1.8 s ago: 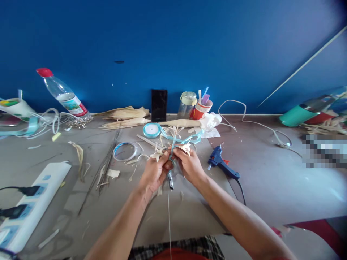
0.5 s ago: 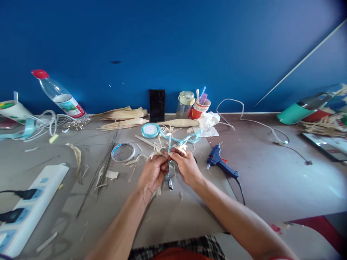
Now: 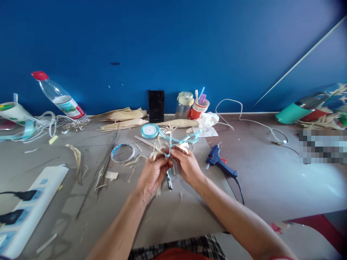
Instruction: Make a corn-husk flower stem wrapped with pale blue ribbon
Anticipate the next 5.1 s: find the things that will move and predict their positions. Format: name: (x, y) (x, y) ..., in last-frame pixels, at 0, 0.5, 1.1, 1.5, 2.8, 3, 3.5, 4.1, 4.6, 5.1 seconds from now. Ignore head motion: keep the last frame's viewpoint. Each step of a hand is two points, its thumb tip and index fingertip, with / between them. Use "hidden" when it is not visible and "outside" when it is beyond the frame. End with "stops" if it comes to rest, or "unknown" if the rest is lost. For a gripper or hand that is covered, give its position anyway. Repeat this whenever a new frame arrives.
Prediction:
corn-husk flower stem: (169, 154) (170, 154) (164, 154) (163, 153) (159, 150) (160, 149) (159, 151) (162, 153) stops
pale blue ribbon strip: (183, 142) (183, 142) (180, 142) (180, 142) (178, 147) stops
blue hot glue gun: (219, 160) (219, 160) (219, 160) (219, 160) (219, 160) (219, 160) (223, 166) (221, 164) (219, 160) (204, 167)
left hand: (171, 158)/(169, 152) (173, 157)/(169, 156) (166, 153)/(163, 151) (163, 152)/(160, 152) (161, 151)/(155, 154) (161, 151)/(155, 155) (160, 151)/(153, 158) (163, 153)/(159, 156) (163, 154)/(162, 155) (163, 153)/(162, 154)
right hand: (172, 151)/(173, 151) (174, 149)/(177, 149) (166, 159)/(166, 157) (166, 158)/(166, 156) (196, 169)/(190, 167) (231, 169)/(222, 164) (215, 178)/(215, 186) (226, 175)/(223, 165) (223, 165)/(221, 158) (210, 187)/(197, 175)

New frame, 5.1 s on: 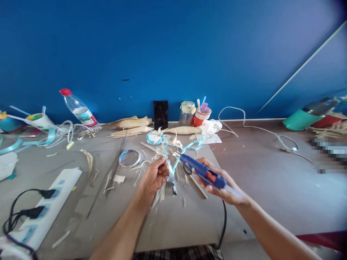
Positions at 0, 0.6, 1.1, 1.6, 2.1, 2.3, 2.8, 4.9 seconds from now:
blue hot glue gun: (202, 170) (189, 165) (188, 165) (187, 167) (194, 166) (207, 164) (211, 165) (217, 171)
right hand: (209, 190)/(198, 179) (187, 179)/(188, 176) (187, 177)/(189, 178) (187, 178)/(189, 179) (192, 179)/(191, 172) (198, 173)/(199, 165) (211, 172)/(212, 165) (170, 171)/(165, 161)

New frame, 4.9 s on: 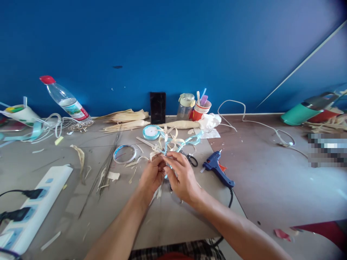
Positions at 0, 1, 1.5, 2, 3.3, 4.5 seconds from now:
corn-husk flower stem: (165, 153) (172, 154) stops
left hand: (168, 156)/(162, 159) (173, 160)/(168, 161) (172, 160)/(167, 161) (172, 159)/(166, 162) (174, 160)/(166, 163) (170, 157)/(164, 161)
right hand: (168, 168)/(162, 158) (175, 152)/(174, 153) (173, 153)/(173, 153) (172, 155)/(173, 154) (172, 156)/(176, 157) (178, 151)/(174, 148)

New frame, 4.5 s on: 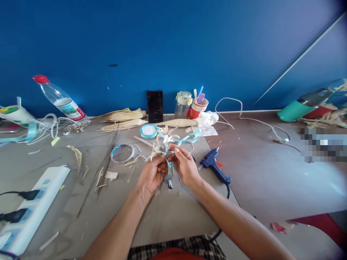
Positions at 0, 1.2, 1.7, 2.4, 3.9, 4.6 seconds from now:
left hand: (167, 155)/(161, 159) (165, 156)/(162, 156) (167, 156)/(162, 154) (174, 158)/(172, 159) (167, 155)/(162, 157) (167, 154)/(164, 156)
right hand: (175, 150)/(171, 147) (167, 159)/(166, 160) (168, 160)/(166, 158) (173, 152)/(177, 157) (170, 163)/(167, 161) (172, 155)/(171, 156)

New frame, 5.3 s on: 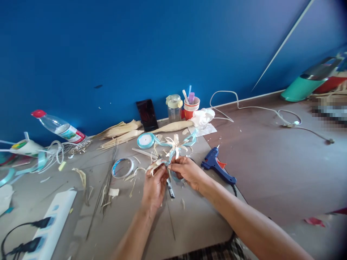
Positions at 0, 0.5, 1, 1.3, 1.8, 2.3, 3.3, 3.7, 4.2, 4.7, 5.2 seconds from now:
corn-husk flower stem: (169, 162) (168, 161) (167, 162) (171, 161) (168, 164) (167, 165) (162, 164) (161, 164) stops
pale blue ribbon strip: (183, 143) (183, 143) (184, 143) (186, 142) (182, 144) (180, 146) (179, 147) stops
left hand: (167, 166)/(163, 164) (165, 168)/(162, 164) (165, 168)/(164, 165) (170, 172)/(169, 164) (168, 168)/(168, 167) (168, 168)/(167, 162) (164, 165)/(163, 168) (161, 164)/(160, 163) (161, 164)/(159, 163) (163, 163)/(158, 163) (161, 164)/(155, 163)
right hand: (168, 167)/(172, 168) (169, 163)/(171, 164) (166, 164)/(170, 166) (169, 160)/(173, 166) (168, 164)/(171, 167) (169, 169)/(173, 171) (169, 169)/(169, 174) (168, 171)/(167, 173) (162, 172)/(165, 171) stops

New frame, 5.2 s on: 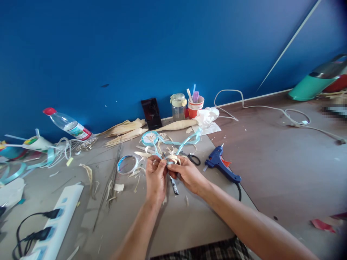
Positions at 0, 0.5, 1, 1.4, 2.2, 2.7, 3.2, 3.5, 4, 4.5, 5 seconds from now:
corn-husk flower stem: (164, 160) (165, 159) (160, 159) (160, 158) (148, 161) (35, 183) outside (122, 145) (147, 140) (157, 147) (160, 149)
pale blue ribbon strip: (183, 144) (183, 144) (182, 143) (184, 141) (186, 148) (156, 155) (179, 91) (186, 148) (169, 166) (209, 173) (213, 174)
left hand: (166, 159)/(159, 159) (168, 160)/(165, 159) (162, 159)/(161, 161) (163, 159)/(161, 158) (153, 162)/(149, 159) (75, 184)/(57, 187) outside (130, 149)/(122, 149) (153, 144)/(149, 144) (159, 148)/(156, 149) (163, 150)/(159, 152)
right hand: (167, 166)/(173, 167) (167, 166)/(173, 167) (176, 158)/(175, 153) (174, 157)/(169, 155) (160, 167)/(163, 168) (200, 140)/(193, 137) (337, 33)/outside (221, 135)/(211, 122) (160, 155)/(159, 154) (159, 152)/(164, 155) (160, 156)/(163, 158)

